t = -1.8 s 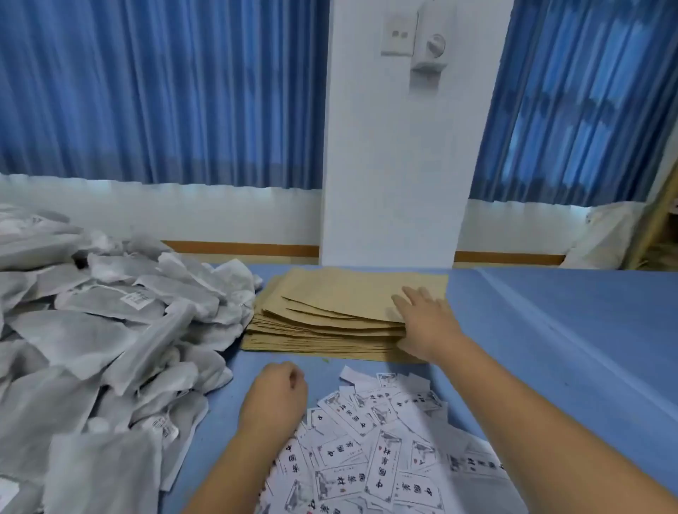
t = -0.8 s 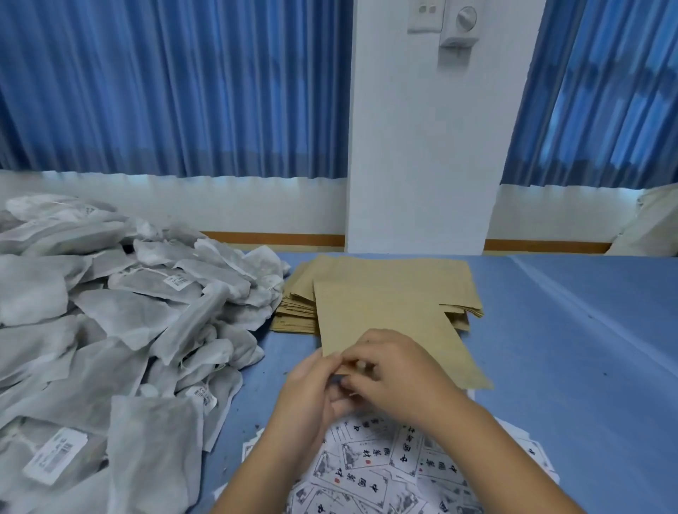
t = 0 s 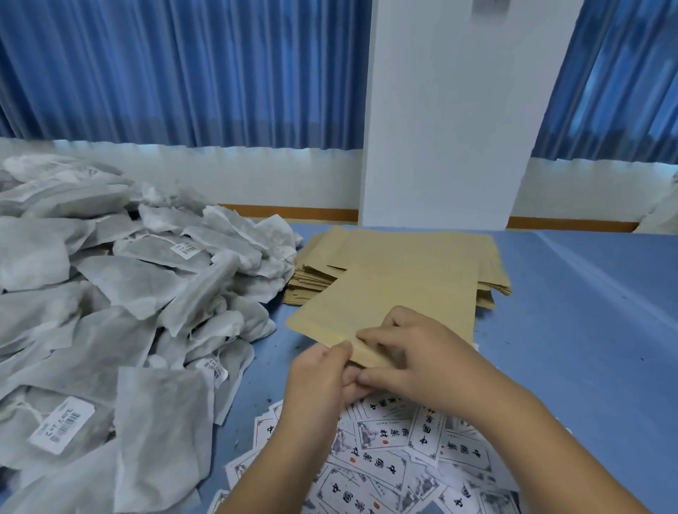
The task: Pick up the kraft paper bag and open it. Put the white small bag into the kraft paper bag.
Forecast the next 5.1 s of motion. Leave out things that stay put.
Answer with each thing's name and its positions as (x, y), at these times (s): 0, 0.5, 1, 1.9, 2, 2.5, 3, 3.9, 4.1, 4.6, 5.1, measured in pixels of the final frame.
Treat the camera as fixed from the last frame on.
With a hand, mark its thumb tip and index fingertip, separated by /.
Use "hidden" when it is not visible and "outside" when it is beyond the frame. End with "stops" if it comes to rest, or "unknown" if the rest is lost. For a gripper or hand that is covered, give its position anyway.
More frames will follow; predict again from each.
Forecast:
kraft paper bag: (397, 305) (400, 306) (403, 306) (387, 304) (385, 304) (387, 300) (395, 305) (391, 304) (386, 295) (386, 286) (392, 284)
white sachet: (199, 294) (199, 294) (199, 294) (199, 294) (199, 294) (199, 294) (199, 294) (199, 294) (199, 294) (202, 290) (238, 276)
left hand: (350, 347)/(364, 342) (363, 334)/(359, 350) (371, 346)/(377, 344) (366, 349)/(371, 342) (380, 359)/(384, 357) (342, 358)/(352, 348) (322, 324)/(310, 321) (314, 314)/(305, 308) (289, 298)/(280, 288) (216, 284)/(205, 271) (227, 288)/(216, 277)
right hand: (353, 371)/(348, 333) (357, 360)/(352, 337) (370, 344)/(364, 342) (356, 328)/(360, 344) (358, 328)/(359, 338) (385, 330)/(368, 320) (381, 343)/(366, 353) (386, 321)/(356, 306) (380, 308)/(349, 296) (382, 304)/(362, 310) (384, 295)/(351, 286)

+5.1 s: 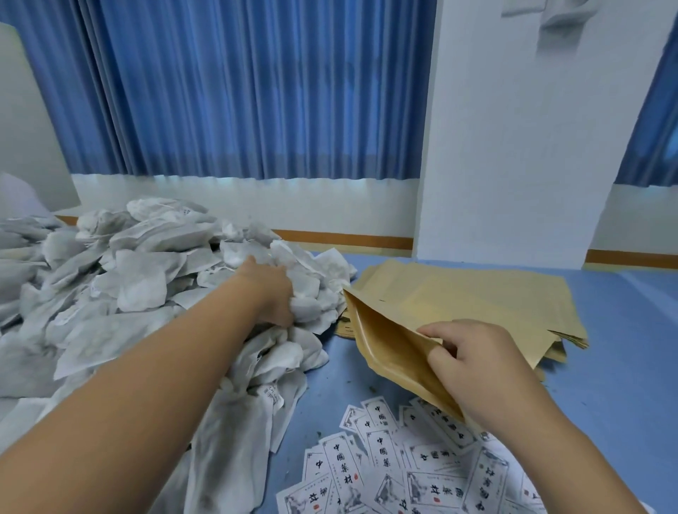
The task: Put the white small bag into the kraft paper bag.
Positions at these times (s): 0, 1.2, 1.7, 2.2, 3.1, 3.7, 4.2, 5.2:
kraft paper bag: (447, 331) (465, 336) (467, 334) (468, 335) (472, 345) (449, 354) (457, 350) (472, 337)
white sachet: (297, 307) (386, 364) (413, 376) (415, 363) (408, 360) (398, 378) (406, 375) (430, 357)
white sachet with barcode tag: (213, 315) (213, 315) (213, 315) (213, 315) (213, 315) (206, 310) (226, 315) (377, 395)
left hand: (287, 319)/(278, 307) (357, 390)/(395, 350) (385, 366)/(408, 343) (392, 375)/(404, 332) (402, 371)/(406, 369) (266, 348)/(254, 329) (260, 325)/(245, 314) (366, 378)/(376, 346)
right hand: (439, 342)/(405, 329) (445, 346)/(419, 333) (436, 349)/(410, 336) (452, 340)/(428, 331) (428, 349)/(400, 333) (422, 363)/(390, 350) (427, 357)/(397, 347) (448, 335)/(428, 327)

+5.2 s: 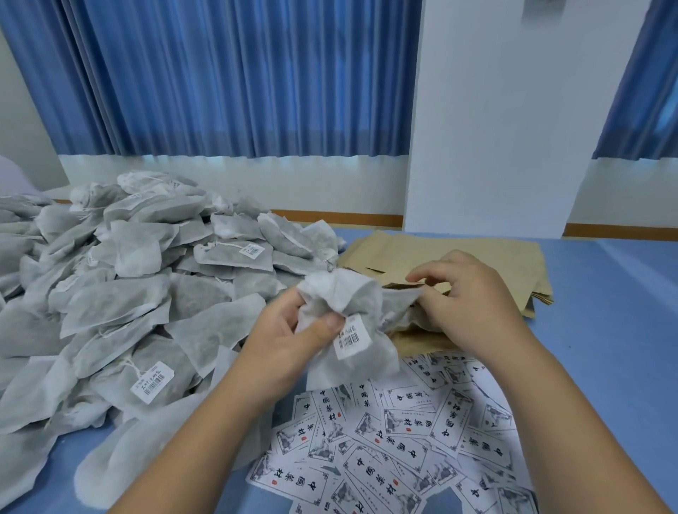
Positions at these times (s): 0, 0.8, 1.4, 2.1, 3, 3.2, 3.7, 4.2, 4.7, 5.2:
kraft paper bag: (440, 288) (442, 292) (438, 292) (427, 278) (435, 297) (428, 298) (424, 292) (419, 305) (432, 299) (431, 289)
white sachet: (403, 307) (406, 322) hidden hidden hidden hidden hidden hidden hidden hidden
white sachet with barcode tag: (344, 323) (396, 296) (406, 321) hidden (425, 312) (408, 314) (398, 317) (394, 327) (411, 330) hidden
flat white sachet: (228, 371) (228, 371) (228, 371) (228, 371) (228, 371) (228, 371) (228, 371) (198, 432) (335, 358) (423, 342)
left hand: (341, 319)/(350, 292) (367, 316)/(378, 298) (377, 334)/(386, 292) (392, 350)/(384, 325) (392, 327)/(398, 271) (403, 318)/(380, 236) (395, 326)/(374, 271) (250, 401)/(239, 360) (340, 353)/(345, 325) (419, 363)/(412, 343)
right hand: (419, 288)/(401, 281) (417, 286)/(395, 278) (424, 283)/(401, 275) (415, 288)/(387, 278) (438, 269)/(420, 260) (421, 273)/(403, 267) (421, 285)/(401, 277) (418, 294)/(400, 288) (424, 293)/(415, 301) (431, 286)/(422, 295)

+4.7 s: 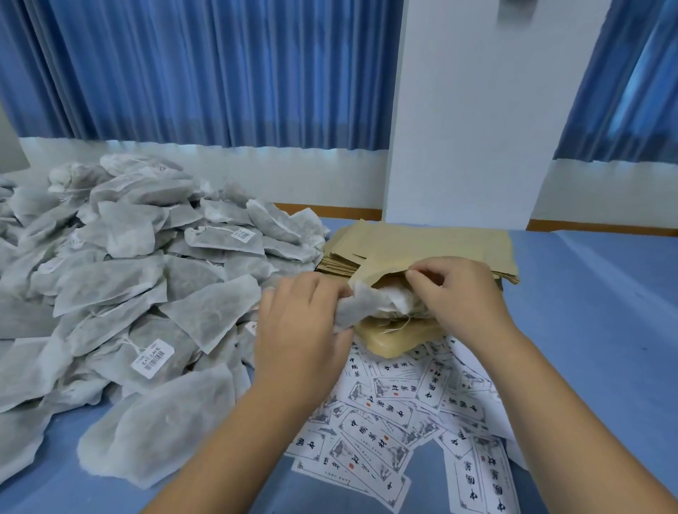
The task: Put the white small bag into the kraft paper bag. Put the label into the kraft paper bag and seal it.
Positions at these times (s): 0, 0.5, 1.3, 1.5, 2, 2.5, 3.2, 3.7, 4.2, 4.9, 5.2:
kraft paper bag: (418, 276) (417, 267) (423, 271) (422, 271) (425, 270) (435, 267) (430, 273) (402, 268) (410, 278) (409, 262) (408, 262)
flat white sachet: (355, 305) (416, 305) (421, 289) (426, 280) (425, 274) (429, 267) (414, 259) (401, 252) hidden hidden hidden
left hand: (337, 324)/(342, 297) (406, 334)/(400, 316) (405, 313)/(399, 247) (417, 306)/(403, 254) (408, 265)/(418, 257) (410, 251)/(430, 242) (412, 244)/(429, 229) (375, 240)/(389, 220) (407, 257)/(412, 239) (414, 255)/(420, 234) (411, 251)/(416, 231)
right hand: (411, 270)/(403, 278) (417, 264)/(410, 273) (430, 266)/(421, 272) (426, 272)/(422, 262) (443, 274)/(442, 247) (418, 313)/(427, 289) (405, 284)/(405, 261) (422, 369)/(409, 359) (415, 385)/(416, 347) (400, 294)/(410, 275) (399, 283)/(406, 281)

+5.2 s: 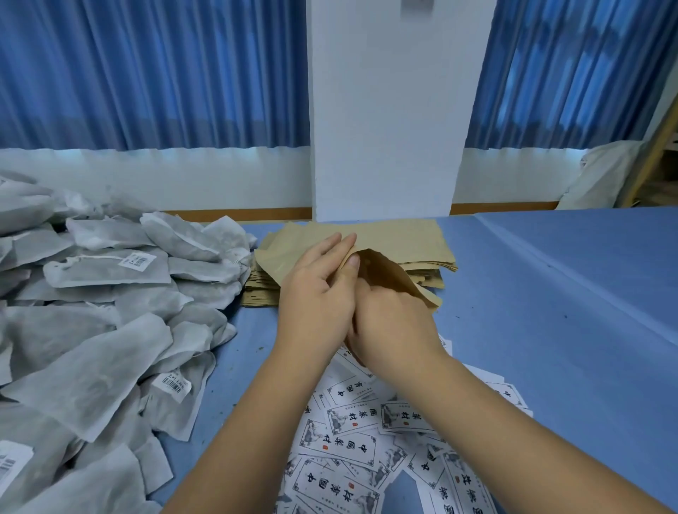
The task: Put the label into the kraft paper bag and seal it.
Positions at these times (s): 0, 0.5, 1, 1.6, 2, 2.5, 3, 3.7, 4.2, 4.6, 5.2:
kraft paper bag: (350, 270) (354, 269) (355, 274) (331, 355) (320, 395) (321, 375) (321, 374) (325, 383) (329, 379) (329, 384) (329, 384)
left hand: (352, 258)/(355, 234) (353, 258)/(358, 234) (339, 258)/(352, 235) (269, 353)/(302, 313) (253, 506)/(294, 445) (319, 503)/(331, 437) (335, 513)/(325, 440) (254, 487)/(278, 470) (244, 502)/(275, 474) (281, 492)/(294, 494) (329, 479)/(332, 477)
right hand: (343, 296)/(350, 292) (349, 330)/(343, 323) (362, 334)/(346, 321) (386, 383)/(365, 351) (396, 454)/(352, 431) (383, 495)/(350, 445) (389, 503)/(405, 505) (390, 477)/(387, 467) (418, 450)/(394, 448) (390, 461)/(384, 461) (412, 447)/(390, 451)

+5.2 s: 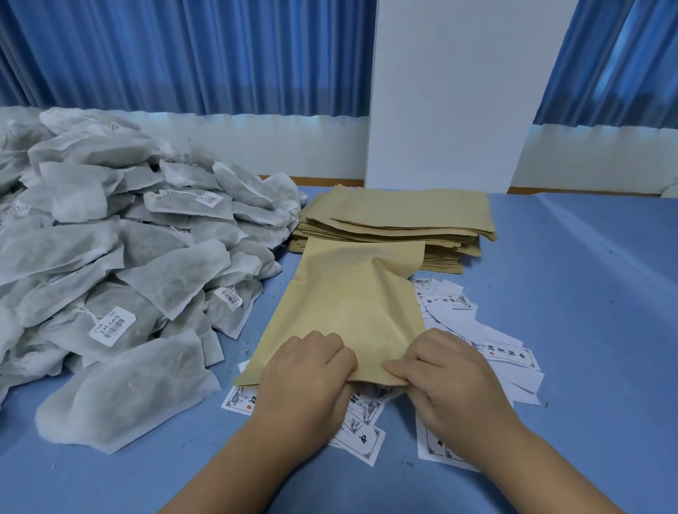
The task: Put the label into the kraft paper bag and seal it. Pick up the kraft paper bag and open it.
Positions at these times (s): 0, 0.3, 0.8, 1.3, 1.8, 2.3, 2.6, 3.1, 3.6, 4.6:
kraft paper bag: (350, 309) (349, 306) (360, 303) (363, 300) (405, 310) (434, 290) (412, 285) (396, 321) (420, 295) (538, 271)
left hand: (340, 381)/(342, 379) (337, 369)/(345, 372) (287, 357)/(286, 364) (284, 357)/(290, 354) (371, 394)/(372, 366) (323, 266)/(337, 256) (295, 194)/(300, 206) (322, 229)/(316, 240) (304, 241)/(319, 246) (471, 231)/(476, 221)
right hand: (413, 371)/(393, 369) (401, 368)/(389, 363) (427, 343)/(421, 336) (436, 319)/(453, 289) (417, 323)/(408, 302) (498, 300)/(488, 291) (508, 299)/(490, 292) (499, 294)/(495, 323) (526, 289)/(511, 311) (613, 329)/(584, 317)

